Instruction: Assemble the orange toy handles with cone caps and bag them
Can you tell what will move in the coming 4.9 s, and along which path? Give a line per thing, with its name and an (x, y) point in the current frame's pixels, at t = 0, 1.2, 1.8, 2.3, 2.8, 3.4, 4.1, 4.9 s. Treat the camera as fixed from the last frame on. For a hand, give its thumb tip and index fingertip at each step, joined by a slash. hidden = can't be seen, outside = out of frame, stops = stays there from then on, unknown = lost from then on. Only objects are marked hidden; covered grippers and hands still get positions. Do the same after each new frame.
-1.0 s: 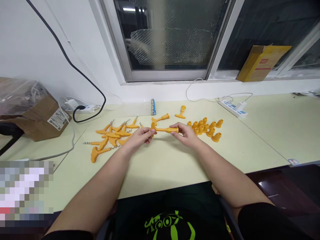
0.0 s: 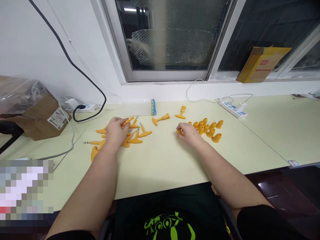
orange cone cap: (179, 131) hidden hidden hidden hidden hidden (188, 131) (188, 131)
orange T-handle corkscrew: (156, 121) (160, 120) (160, 131) (153, 133) (125, 115) (121, 124) (121, 124) hidden
orange cone cap: (166, 117) (166, 117) (169, 133) (171, 134) (174, 133) (180, 134) stops
orange T-handle corkscrew: (181, 116) (181, 116) (181, 116) (181, 116) (181, 116) (181, 116) (176, 116) (161, 114)
orange cone cap: (183, 109) (183, 109) (183, 109) (183, 109) (183, 109) (183, 109) (184, 109) (159, 126)
left hand: (129, 123)/(129, 119) (158, 125)/(160, 125) (160, 131)/(163, 130) (156, 127)/(153, 127) (128, 118)/(125, 113) (122, 128)/(123, 122) (123, 125)/(123, 121) (155, 132)/(151, 116)
right hand: (179, 134)/(178, 132) (176, 134)/(174, 129) (170, 134)/(169, 131) (170, 136)/(168, 133) (173, 136)/(169, 131) (176, 133)/(178, 128) (180, 122)/(178, 119) (162, 114)/(163, 117)

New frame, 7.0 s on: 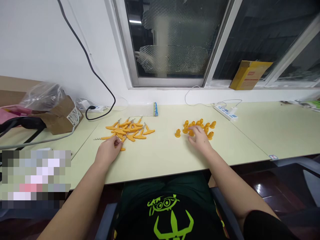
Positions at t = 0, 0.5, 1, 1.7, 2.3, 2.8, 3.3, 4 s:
orange cone cap: (178, 133) (181, 138) (196, 135) (196, 137) (196, 137) (196, 137) (196, 137) hidden
left hand: (122, 144)/(119, 145) (126, 157)/(126, 157) (147, 196)/(152, 201) (158, 197)/(165, 187) (140, 203)/(144, 188) unknown
right hand: (190, 137)/(188, 130) (181, 140)/(178, 136) (195, 138)/(195, 132) (203, 142)/(203, 139) (209, 144)/(210, 144) (209, 145)/(209, 146) (203, 143)/(204, 143) (168, 136)/(168, 136)

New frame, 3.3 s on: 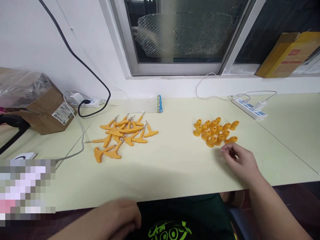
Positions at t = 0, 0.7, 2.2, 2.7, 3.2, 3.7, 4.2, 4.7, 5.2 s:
orange T-handle corkscrew: (150, 133) (150, 133) (149, 123) (152, 120) (157, 122) (155, 124) (159, 131) stops
orange cone cap: (198, 124) (198, 124) (198, 124) (197, 125) (183, 123) (181, 124) (176, 129) (178, 135) (176, 132)
left hand: (131, 227)/(139, 233) (152, 126)/(150, 129) (146, 122)/(148, 120) (157, 121)/(150, 116) (162, 122)/(157, 118) (160, 124)/(156, 119) (165, 128)/(161, 126) (172, 135)/(160, 129) (171, 135)/(159, 128)
right hand: (222, 151)/(222, 151) (175, 139)/(175, 138) (197, 121)/(200, 121) (195, 131)/(198, 130) (185, 125)/(185, 118) (184, 127)/(183, 119) (178, 133)/(179, 126) (177, 125)/(177, 135) (176, 126)/(176, 133)

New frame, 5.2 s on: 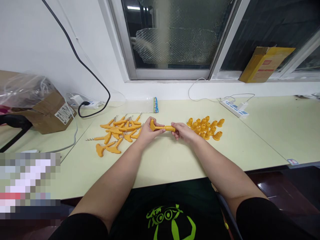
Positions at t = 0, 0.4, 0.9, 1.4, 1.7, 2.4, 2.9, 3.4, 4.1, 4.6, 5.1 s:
orange T-handle corkscrew: (155, 127) (154, 126) (156, 127) (169, 119) (166, 117) stops
orange cone cap: (170, 128) (170, 127) (172, 131) (174, 125) (175, 118) (170, 122) stops
orange T-handle corkscrew: (135, 136) (135, 136) (135, 136) (145, 135) (148, 134) (147, 122) (147, 122) (147, 122) (153, 125) stops
orange cone cap: (190, 123) (190, 123) (190, 123) (190, 123) (190, 123) (190, 120) (183, 120) (173, 121) (170, 127) stops
left hand: (166, 130)/(155, 125) (165, 128)/(154, 125) (167, 131)/(159, 126) (148, 135)/(145, 129) (148, 139)/(151, 133) (145, 120)/(147, 117) (150, 123)/(144, 117) (152, 123)/(144, 117) (163, 128)/(157, 123) (163, 127)/(151, 123) (164, 129)/(152, 125)
right hand: (170, 123)/(171, 129) (168, 129)/(169, 127) (170, 127)/(169, 130) (170, 127)/(176, 127) (173, 124)/(175, 115) (191, 122)/(189, 119) (184, 122)/(179, 117) (173, 125)/(175, 120) (168, 129)/(168, 127) (169, 132)/(168, 123) (170, 122)/(167, 130)

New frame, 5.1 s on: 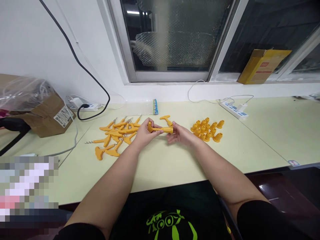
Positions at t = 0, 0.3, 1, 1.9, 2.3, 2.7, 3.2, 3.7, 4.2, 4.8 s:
orange T-handle corkscrew: (152, 127) (152, 128) (159, 124) (173, 118) stops
orange cone cap: (169, 130) (168, 133) (171, 126) (176, 126) stops
orange T-handle corkscrew: (134, 129) (134, 129) hidden (139, 121) (150, 121) (149, 124) (150, 127) (154, 127) (155, 130) (153, 128)
orange cone cap: hidden hidden hidden hidden (196, 122) (192, 124) (176, 125) (172, 129) (171, 134) (169, 134)
left hand: (164, 131)/(152, 128) (162, 129)/(152, 128) (149, 121)/(146, 118) (142, 122)/(142, 118) (150, 123)/(150, 120) (147, 122)/(148, 121) (150, 123)/(149, 124) (160, 127)/(155, 127) (167, 135)/(156, 130) (163, 130)/(154, 129)
right hand: (170, 124)/(167, 132) (166, 128)/(168, 134) (173, 125)/(176, 124) (177, 127)/(176, 123) (194, 121)/(195, 119) (192, 125)/(192, 123) (177, 128)/(175, 123) (170, 132)/(168, 129) (168, 128)/(169, 134) (168, 127)/(167, 132)

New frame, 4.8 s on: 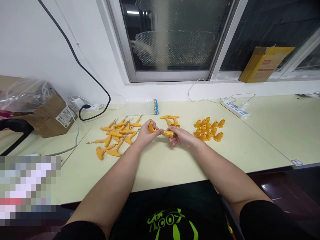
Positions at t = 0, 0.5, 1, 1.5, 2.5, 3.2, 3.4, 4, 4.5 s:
orange T-handle corkscrew: (153, 128) (168, 116) (180, 120) stops
orange cone cap: (169, 133) (178, 120) (183, 125) stops
orange T-handle corkscrew: (137, 124) (137, 124) (137, 124) (137, 124) (139, 126) (149, 123) (149, 124) (155, 126) (158, 130)
orange cone cap: hidden hidden hidden hidden (196, 124) (181, 124) (175, 126) (172, 128) (174, 134)
left hand: (163, 130)/(154, 129) (141, 127)/(143, 123) (141, 127)/(140, 125) (141, 127)/(141, 127) (138, 132)/(142, 128) (147, 123)/(148, 120) (149, 125)/(149, 121) (165, 131)/(158, 127) (167, 135)/(158, 131)
right hand: (168, 127)/(167, 132) (177, 123)/(176, 119) (182, 126)/(180, 121) (182, 126)/(180, 121) (195, 129)/(194, 125) (178, 126)/(178, 122) (174, 128)/(175, 125) (170, 131)/(170, 127) (170, 130)/(171, 133)

